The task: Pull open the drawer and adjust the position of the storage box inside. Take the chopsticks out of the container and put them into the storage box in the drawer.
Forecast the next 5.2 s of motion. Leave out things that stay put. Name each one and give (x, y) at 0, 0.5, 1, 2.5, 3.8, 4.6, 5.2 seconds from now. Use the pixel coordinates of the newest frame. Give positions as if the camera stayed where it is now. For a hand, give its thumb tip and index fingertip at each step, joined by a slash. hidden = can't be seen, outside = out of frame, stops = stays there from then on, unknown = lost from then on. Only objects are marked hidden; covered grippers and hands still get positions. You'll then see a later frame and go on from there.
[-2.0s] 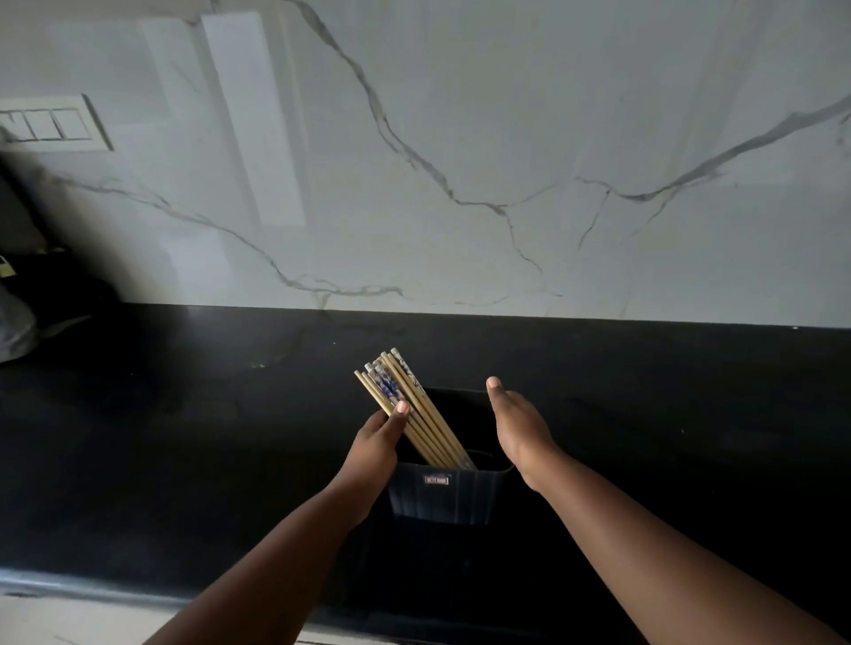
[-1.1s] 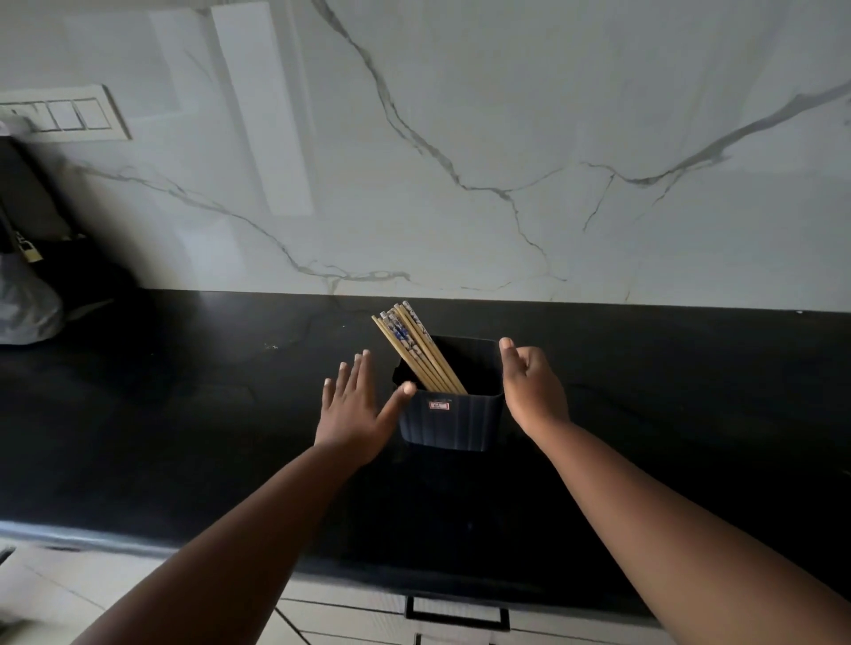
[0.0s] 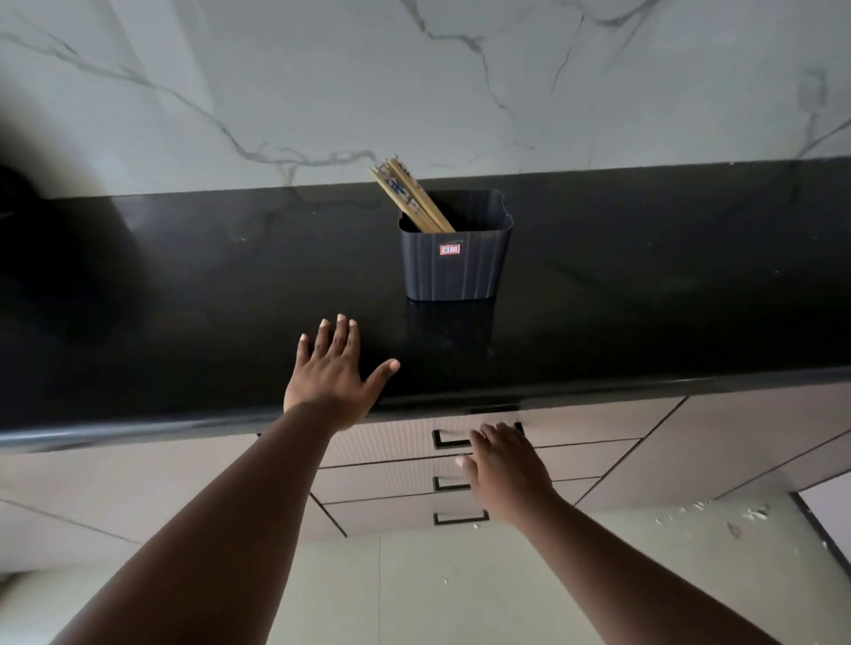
dark ribbed plastic container: (455, 249) (455, 249) (455, 249) (455, 249) (455, 249) (453, 238) (466, 278)
drawer with black handle: (476, 434) (478, 444) (498, 495) (459, 450) stops
white slotted storage box: hidden hidden (483, 434) (492, 492) (514, 513) (491, 489) (491, 489)
left hand: (393, 360)/(350, 317) (393, 360)/(352, 317) (394, 360)/(353, 318) (404, 471)/(404, 494) (437, 434)/(421, 450) (372, 168)/(422, 213) (358, 222)/(411, 265)
right hand: (461, 455)/(472, 435) (476, 448)/(471, 446) (510, 628)/(492, 605) (563, 437)/(565, 420) (567, 461)/(560, 436) (510, 190)/(515, 211) (503, 254)/(517, 254)

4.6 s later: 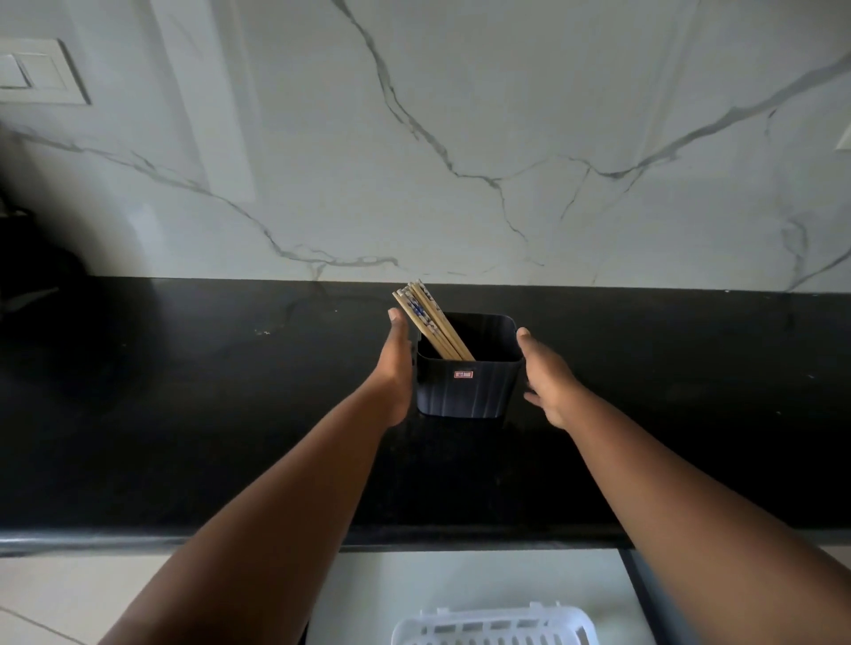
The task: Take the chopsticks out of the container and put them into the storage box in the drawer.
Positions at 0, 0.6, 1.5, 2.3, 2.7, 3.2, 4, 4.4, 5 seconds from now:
dark ribbed plastic container: (467, 368) (475, 420) (476, 431) stops
pair of wooden chopsticks with blue-patterned ends: hidden hidden hidden hidden (439, 359) (466, 372) (475, 464) (483, 635) outside
left hand: (398, 306)/(439, 339) (382, 360)/(426, 391) (404, 493)/(369, 439) (405, 494)/(371, 438) (405, 493)/(371, 438) (405, 493)/(371, 437) stops
right hand: (521, 328)/(524, 341) (514, 398)/(526, 388) (409, 375)/(425, 372) (425, 363)/(427, 362) (441, 344)/(444, 356) (465, 384)/(476, 399) (466, 454)/(460, 445) outside/(488, 643) outside

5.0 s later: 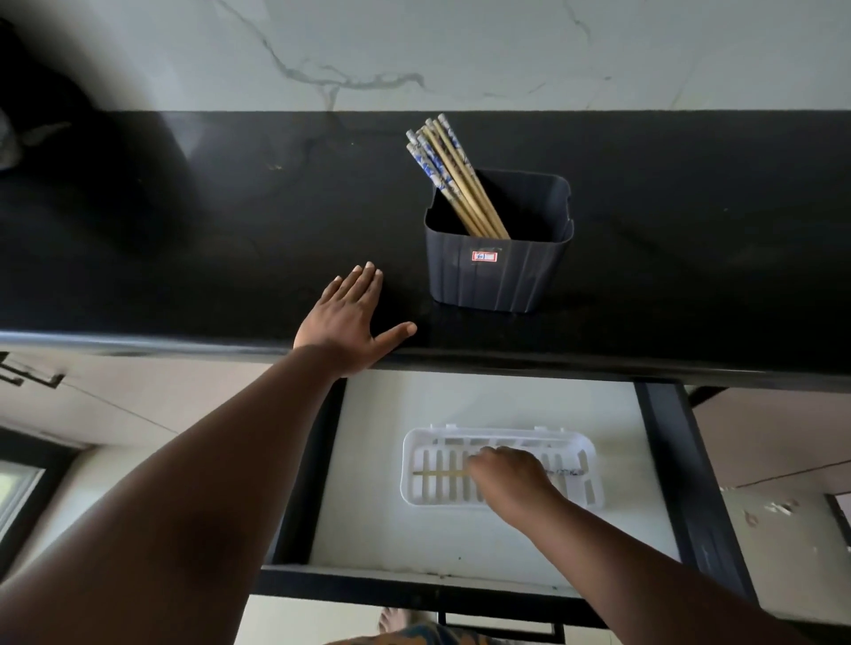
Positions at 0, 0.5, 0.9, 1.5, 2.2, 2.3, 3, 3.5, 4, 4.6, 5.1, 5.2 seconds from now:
pair of wooden chopsticks with blue-patterned ends: (497, 472) (493, 509) stops
pair of wooden chopsticks with blue-patterned ends: hidden hidden hidden hidden (457, 170) (461, 167) (513, 173) outside (453, 28) (394, 9) (435, 126) (443, 132)
left hand: (411, 322)/(378, 266) (411, 321)/(376, 265) (412, 318)/(367, 258) (403, 298)/(355, 251) (400, 298)/(357, 252) (401, 298)/(356, 252) (400, 297)/(355, 251) (400, 293)/(355, 252) (411, 144)/(446, 93) outside outside/(451, 33) (458, 10)/(459, 47)
right hand: (509, 475)/(489, 479) (491, 485)/(484, 492) (469, 393)/(470, 400) (421, 167)/(445, 169) (448, 167)/(453, 168) (453, 171)/(463, 171) (503, 194)/(500, 198) outside outside (461, 101)/(457, 137) (512, 214)/(436, 244) (517, 219)/(440, 245)

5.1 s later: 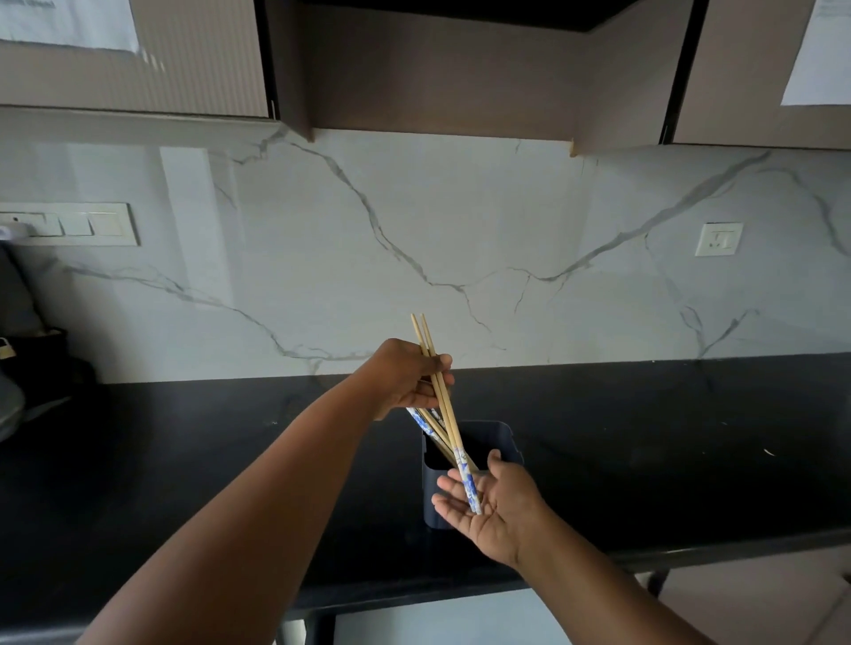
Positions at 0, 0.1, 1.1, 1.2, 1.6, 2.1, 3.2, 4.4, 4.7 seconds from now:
pair of wooden chopsticks with blue-patterned ends: (447, 415) (450, 417) (484, 601) outside outside outside stops
pair of wooden chopsticks with blue-patterned ends: hidden hidden hidden hidden hidden hidden (442, 432) (509, 365) (513, 374)
left hand: (446, 359)/(447, 371) (450, 364)/(450, 376) (423, 479)/(399, 497) (417, 509)/(390, 487) (409, 538)/(375, 492) (408, 537)/(376, 490) (409, 536)/(377, 486) (421, 500)/(388, 456) (496, 426)/(517, 399)
right hand: (486, 454)/(442, 479) (489, 457)/(444, 480) (511, 639)/(515, 640) outside outside outside (434, 430)/(441, 424) (503, 339)/(503, 332) (515, 329)/(511, 327)

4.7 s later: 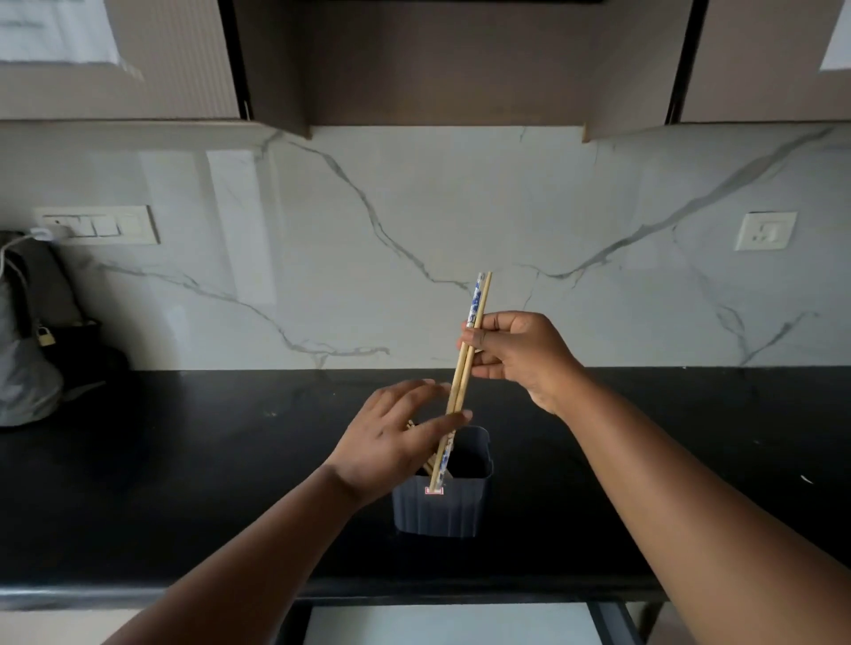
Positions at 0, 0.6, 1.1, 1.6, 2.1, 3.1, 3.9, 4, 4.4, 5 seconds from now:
pair of wooden chopsticks with blue-patterned ends: (460, 380) (461, 419) (478, 472) (475, 528) outside outside outside outside outside hidden
left hand: (441, 434)/(461, 406) (445, 353)/(444, 351) (462, 406)/(473, 396) (457, 477)/(477, 467) (374, 542)/(341, 505) (372, 536)/(343, 496) (370, 535)/(341, 497) stops
right hand: (463, 332)/(460, 330) (465, 362)/(461, 354) (459, 410)/(457, 401) (460, 487)/(460, 480) outside outside outside outside (404, 571)/(398, 567) (410, 443)/(422, 436)

